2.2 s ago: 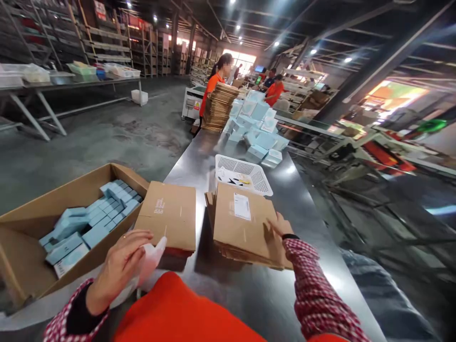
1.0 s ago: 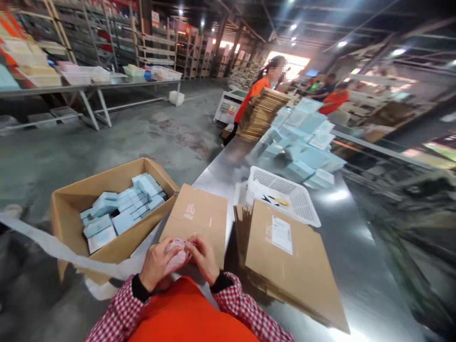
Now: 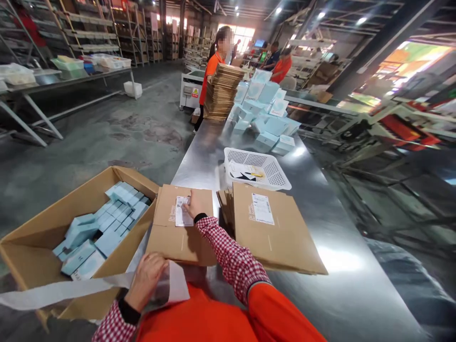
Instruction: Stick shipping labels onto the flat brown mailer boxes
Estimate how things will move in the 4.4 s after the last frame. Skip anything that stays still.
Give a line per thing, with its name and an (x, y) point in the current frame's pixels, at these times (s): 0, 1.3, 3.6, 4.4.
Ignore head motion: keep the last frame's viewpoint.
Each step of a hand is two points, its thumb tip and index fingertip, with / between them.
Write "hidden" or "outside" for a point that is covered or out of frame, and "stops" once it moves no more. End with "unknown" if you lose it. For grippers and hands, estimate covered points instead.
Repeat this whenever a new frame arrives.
strip of shipping labels: (170, 283) (176, 268) (163, 326) (170, 284)
white shipping label: (184, 211) (185, 209) (273, 210) (273, 210)
left hand: (165, 262)/(168, 262) (184, 240)/(184, 247) (172, 306)/(168, 299) (163, 268)/(168, 268)
right hand: (184, 205)/(190, 191) (186, 209)/(185, 191) (170, 306)/(165, 297) unknown

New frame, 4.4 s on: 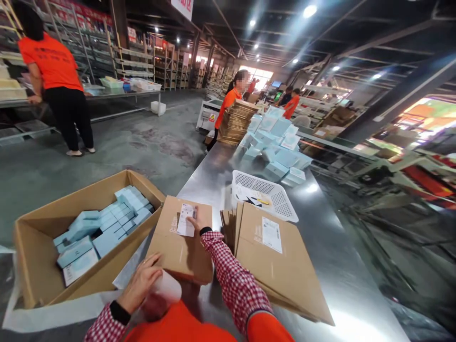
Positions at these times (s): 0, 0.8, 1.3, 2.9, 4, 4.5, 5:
strip of shipping labels: (162, 290) (155, 277) (164, 293) (159, 269) (163, 272) (166, 274) (160, 293)
flat brown mailer box: (182, 237) (183, 233) (264, 236) (280, 234) (280, 234) hidden hidden
flat brown mailer box: hidden hidden (184, 235) (184, 235) (185, 229) (217, 237) (298, 258)
white shipping label: hidden (186, 221) (264, 220) (274, 231) (274, 231) hidden hidden
white shipping label: hidden hidden hidden (187, 222) (187, 222) (217, 231) (299, 257)
left hand: (159, 271)/(164, 274) (154, 261)/(152, 267) (158, 280)/(164, 274) (152, 261)/(151, 267) unknown

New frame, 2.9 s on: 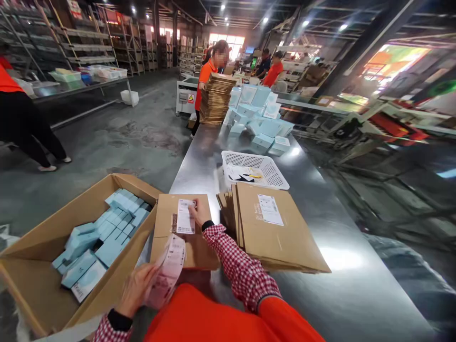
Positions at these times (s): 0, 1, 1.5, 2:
strip of shipping labels: (166, 272) (170, 277) (173, 281) (170, 304)
flat brown mailer box: (185, 230) (186, 223) (218, 227) (302, 237)
white shipping label: (186, 217) (186, 215) (217, 221) (304, 236)
right hand: (190, 207)/(191, 203) (208, 210)/(209, 211) unknown

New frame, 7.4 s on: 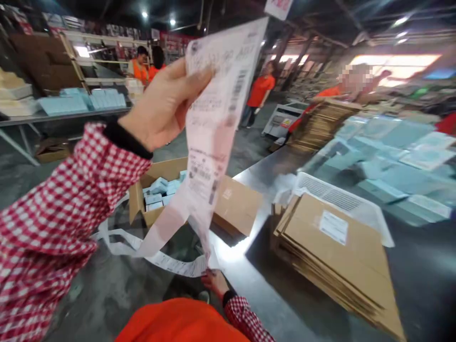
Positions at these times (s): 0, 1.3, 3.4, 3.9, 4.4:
strip of shipping labels: (210, 152) (209, 221) (272, 186) (250, 201) (232, 213)
left hand: (165, 77)/(200, 113) (217, 211)/(218, 216) (270, 180)/(272, 183) (256, 200)/(254, 184) (240, 199)/(238, 196)
right hand: (204, 272)/(204, 277) (242, 193)/(245, 188) unknown

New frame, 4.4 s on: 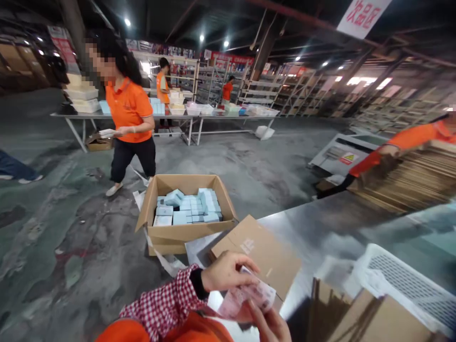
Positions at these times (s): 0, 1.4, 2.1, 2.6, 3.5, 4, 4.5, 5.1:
strip of shipping labels: (244, 297) (215, 285) (211, 274) (254, 295) (229, 280) (222, 284) (214, 291) (215, 272)
flat brown mailer box: (258, 255) (258, 255) (250, 257) outside outside stops
flat brown mailer box: hidden hidden hidden (249, 260) (249, 260) (249, 260) (249, 260) (268, 268)
white shipping label: (258, 290) (259, 253) (258, 252) outside outside stops
white shipping label: hidden hidden hidden hidden (232, 273) (258, 254) (258, 251) (273, 253)
left hand: (261, 286)/(259, 272) (222, 270)/(223, 279) (217, 257)/(214, 264) (254, 274)/(260, 292) (239, 270)/(237, 271) (216, 265)/(214, 271) (218, 268)/(213, 274) (221, 254)/(219, 262)
right hand: (249, 301)/(246, 297) (265, 248)/(272, 243) (278, 288)/(283, 288) outside (245, 282)/(241, 280) (273, 250)/(276, 248) (251, 244)/(259, 238) (319, 296)/(327, 285)

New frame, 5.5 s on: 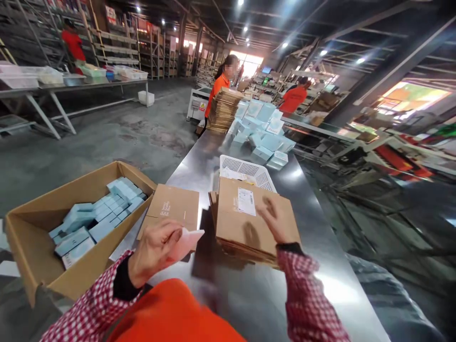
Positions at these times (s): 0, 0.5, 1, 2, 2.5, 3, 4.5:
strip of shipping labels: (182, 246) (163, 250) (151, 248) (151, 257) (144, 251) (167, 273) (156, 260)
flat brown mailer box: (172, 212) (172, 212) (172, 212) (172, 212) (180, 209) (258, 219) (258, 219)
white shipping label: hidden (167, 243) (159, 238) (177, 204) (181, 195) (252, 204) (252, 204)
left hand: (181, 229)/(187, 233) (165, 249)/(165, 232) (151, 233)/(152, 234) (148, 240)/(150, 247) (140, 237)/(143, 239) (181, 248)/(181, 263) (150, 247)/(148, 255)
right hand: (252, 208)/(257, 197) (175, 250)/(171, 244) (162, 227)/(165, 229) (186, 203)/(193, 199) (207, 206)/(213, 192) (180, 284)/(163, 253) (178, 203)/(187, 192)

